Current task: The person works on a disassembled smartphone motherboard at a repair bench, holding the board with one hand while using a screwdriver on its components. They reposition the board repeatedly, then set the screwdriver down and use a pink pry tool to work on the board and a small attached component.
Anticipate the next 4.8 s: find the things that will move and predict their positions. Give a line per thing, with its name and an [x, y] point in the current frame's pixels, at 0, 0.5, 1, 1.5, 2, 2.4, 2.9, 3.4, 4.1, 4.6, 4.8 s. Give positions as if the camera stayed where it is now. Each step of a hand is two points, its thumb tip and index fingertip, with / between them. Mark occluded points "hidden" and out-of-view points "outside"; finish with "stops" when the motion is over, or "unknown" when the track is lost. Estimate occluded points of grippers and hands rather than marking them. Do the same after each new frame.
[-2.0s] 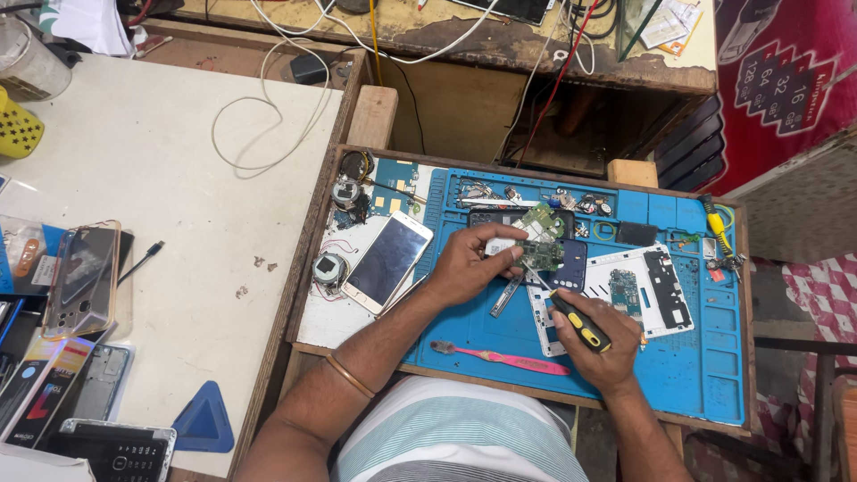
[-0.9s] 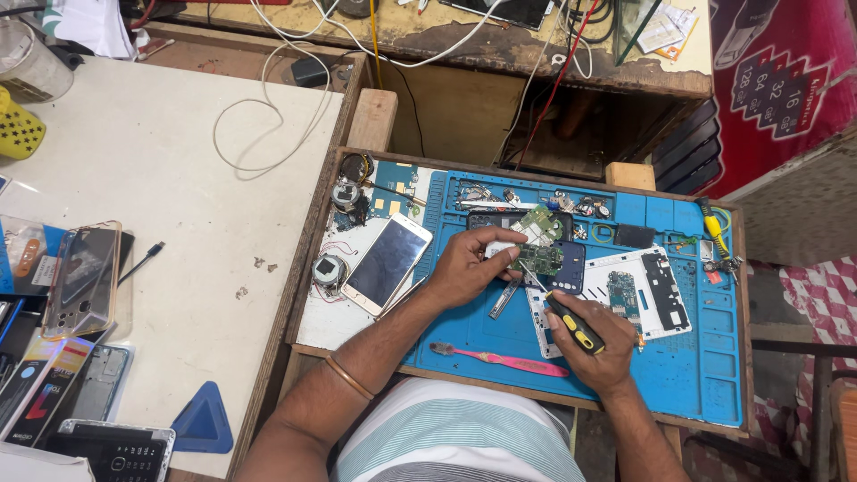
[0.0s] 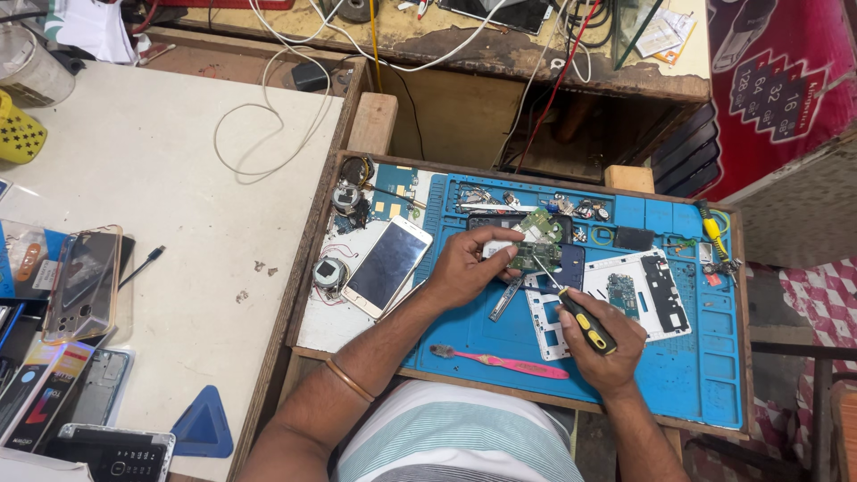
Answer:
green circuit board with attached white battery: [526, 256] [524, 251] [540, 289] [539, 288] [540, 287] [537, 287] [538, 288] [537, 289] [529, 260] [528, 264] [530, 268]
black and yellow screwdriver: [577, 311] [600, 310] [597, 302] [586, 300] [587, 301] [585, 300] [585, 300] [584, 298] [577, 313] stops
left hand: [512, 252]/[521, 240] [510, 249]/[519, 235] [526, 280]/[541, 272] [525, 276]/[538, 268] [528, 303]/[540, 269] [524, 310]/[541, 270] [524, 310]/[539, 273] [526, 311]/[541, 275] [526, 281]/[527, 241] [528, 286]/[531, 250] [527, 289]/[530, 254]
right hand: [564, 314]/[572, 292] [583, 306]/[593, 288] [570, 309]/[591, 283] [553, 321]/[580, 288] [557, 319]/[583, 286] [556, 318]/[579, 285] [558, 318]/[580, 285] [558, 318]/[579, 284] [562, 318]/[570, 288] stops

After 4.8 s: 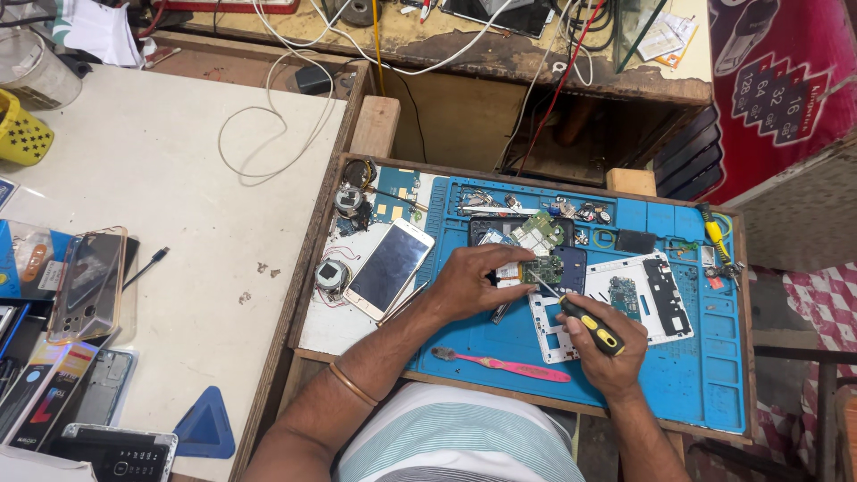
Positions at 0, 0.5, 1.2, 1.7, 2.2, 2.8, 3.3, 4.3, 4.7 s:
green circuit board with attached white battery: [532, 270] [531, 263] [523, 264] [530, 272] [531, 272] [532, 275] [540, 308] stops
black and yellow screwdriver: [583, 319] [590, 316] [608, 324] [600, 320] [601, 316] [618, 309] [596, 304] [584, 312] [584, 311]
left hand: [528, 292]/[532, 256] [528, 287]/[529, 255] [521, 287]/[520, 246] [524, 296]/[530, 255] [524, 295]/[530, 257] [525, 297]/[531, 260] [527, 330]/[542, 294] stops
right hand: [569, 320]/[573, 297] [580, 314]/[580, 294] [603, 322]/[602, 305] [591, 318]/[593, 299] [596, 314]/[595, 297] [609, 307]/[615, 289] [575, 307]/[585, 287] [564, 315]/[572, 297] [563, 316]/[572, 296]

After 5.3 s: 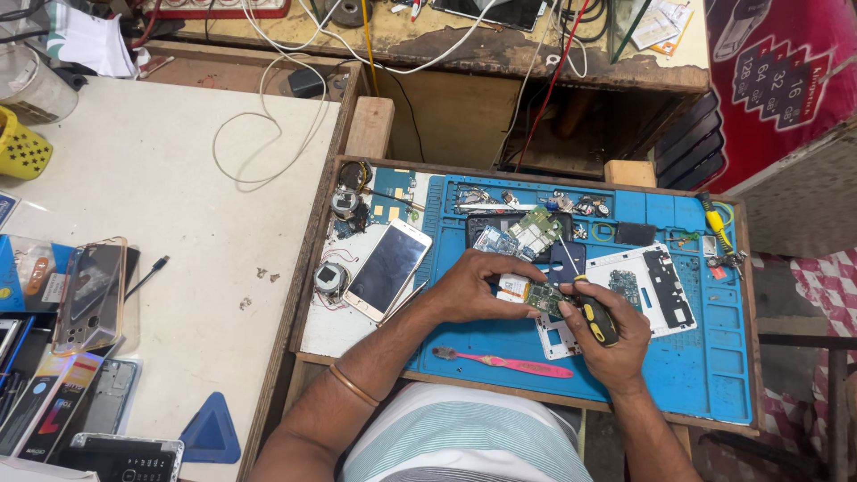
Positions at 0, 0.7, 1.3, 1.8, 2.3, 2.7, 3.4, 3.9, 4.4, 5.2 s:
green circuit board with attached white battery: [536, 295] [540, 280] [544, 280] [530, 248] [531, 257] [531, 258] [530, 260] [517, 251] [521, 265] [534, 282]
black and yellow screwdriver: [588, 303] [602, 290] [607, 291] [584, 319] [580, 324] [578, 317] [577, 317] [592, 321] [613, 303] [579, 302]
left hand: [529, 317]/[542, 280] [529, 300]/[539, 265] [527, 275]/[542, 259] [510, 250]/[520, 233] [514, 256]/[522, 242] [516, 259]/[525, 243] [516, 261]/[525, 245] [503, 251]/[508, 227] [512, 259]/[518, 234] [521, 276]/[530, 249]
right hand: [566, 310]/[578, 285] [575, 303]/[598, 269] [579, 301]/[603, 270] [566, 321]/[574, 294] [562, 320]/[567, 299] [560, 318]/[568, 295] [561, 318]/[567, 295] [577, 318]/[584, 298] [587, 304]/[605, 284] [547, 317]/[569, 283]

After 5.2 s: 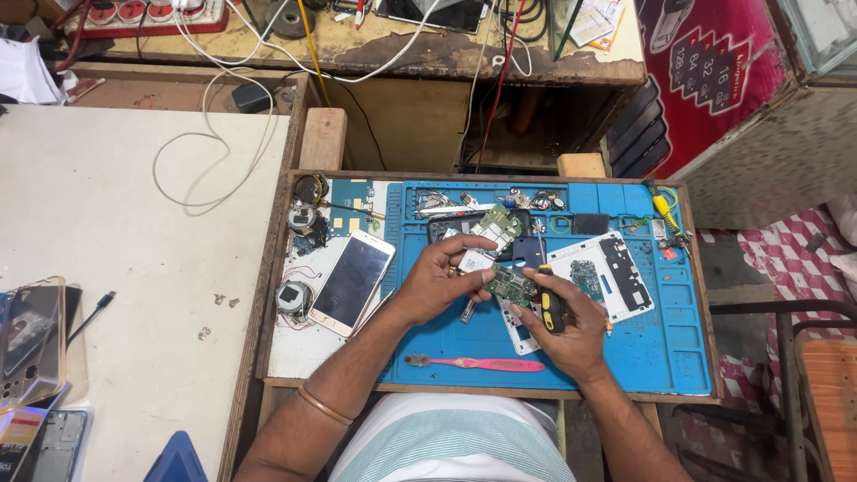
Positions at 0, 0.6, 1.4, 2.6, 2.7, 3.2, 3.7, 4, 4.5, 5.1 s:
green circuit board with attached white battery: [502, 280] [508, 279] [505, 281] [512, 279] [512, 280] [502, 258] stops
black and yellow screwdriver: [546, 295] [552, 293] [549, 291] [560, 284] [561, 286] [585, 278] [558, 302] stops
left hand: [489, 275]/[495, 247] [492, 273]/[496, 256] [493, 268]/[499, 257] [497, 301]/[509, 261] [499, 303]/[509, 261] [494, 280]/[494, 244] stops
right hand: [518, 312]/[535, 277] [522, 310]/[542, 275] [522, 310]/[538, 275] [533, 307]/[551, 267] [533, 307]/[551, 267] [557, 292]/[578, 260] [543, 309]/[544, 284] stops

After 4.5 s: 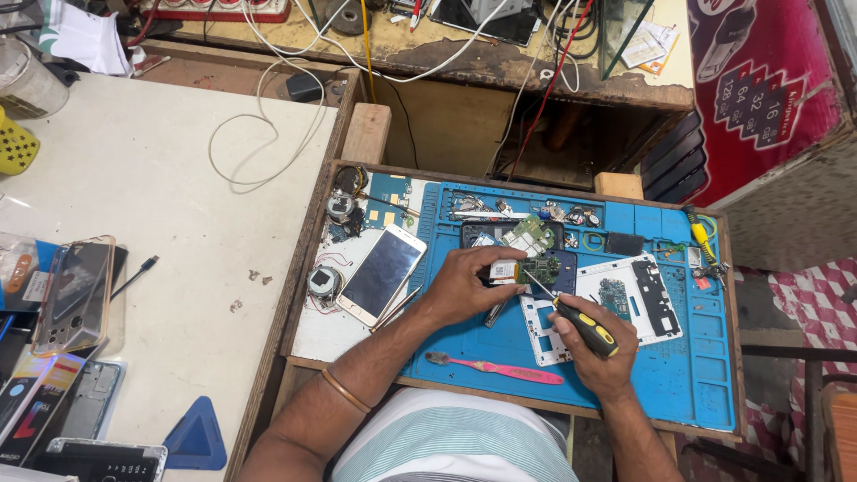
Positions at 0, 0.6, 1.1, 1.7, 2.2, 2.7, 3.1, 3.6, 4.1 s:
black and yellow screwdriver: [577, 317] [576, 319] [582, 318] [586, 322] [600, 314] [618, 297] [604, 302] stops
right hand: [560, 322]/[564, 297] [559, 324]/[564, 300] [565, 321]/[571, 297] [567, 321]/[570, 299] [586, 311]/[588, 293] [600, 300]/[612, 280] [583, 308]/[599, 280] stops

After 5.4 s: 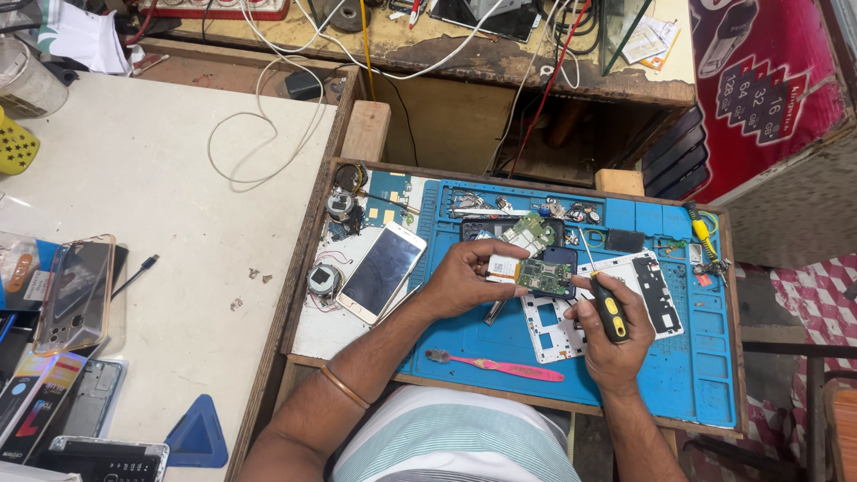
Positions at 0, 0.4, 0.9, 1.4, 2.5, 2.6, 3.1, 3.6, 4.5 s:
green circuit board with attached white battery: [534, 274] [518, 250] [523, 259] stops
black and yellow screwdriver: [605, 299] [598, 310] [578, 315] [578, 314] [576, 314] [579, 311] [575, 315] stops
left hand: [519, 294]/[526, 258] [512, 271]/[512, 235] [518, 281]/[520, 247] stops
right hand: [583, 304]/[600, 277] [581, 316]/[594, 286] [563, 320]/[568, 293] [563, 318]/[567, 292] [561, 318]/[567, 291] [564, 317]/[569, 288] [561, 319]/[564, 293] stops

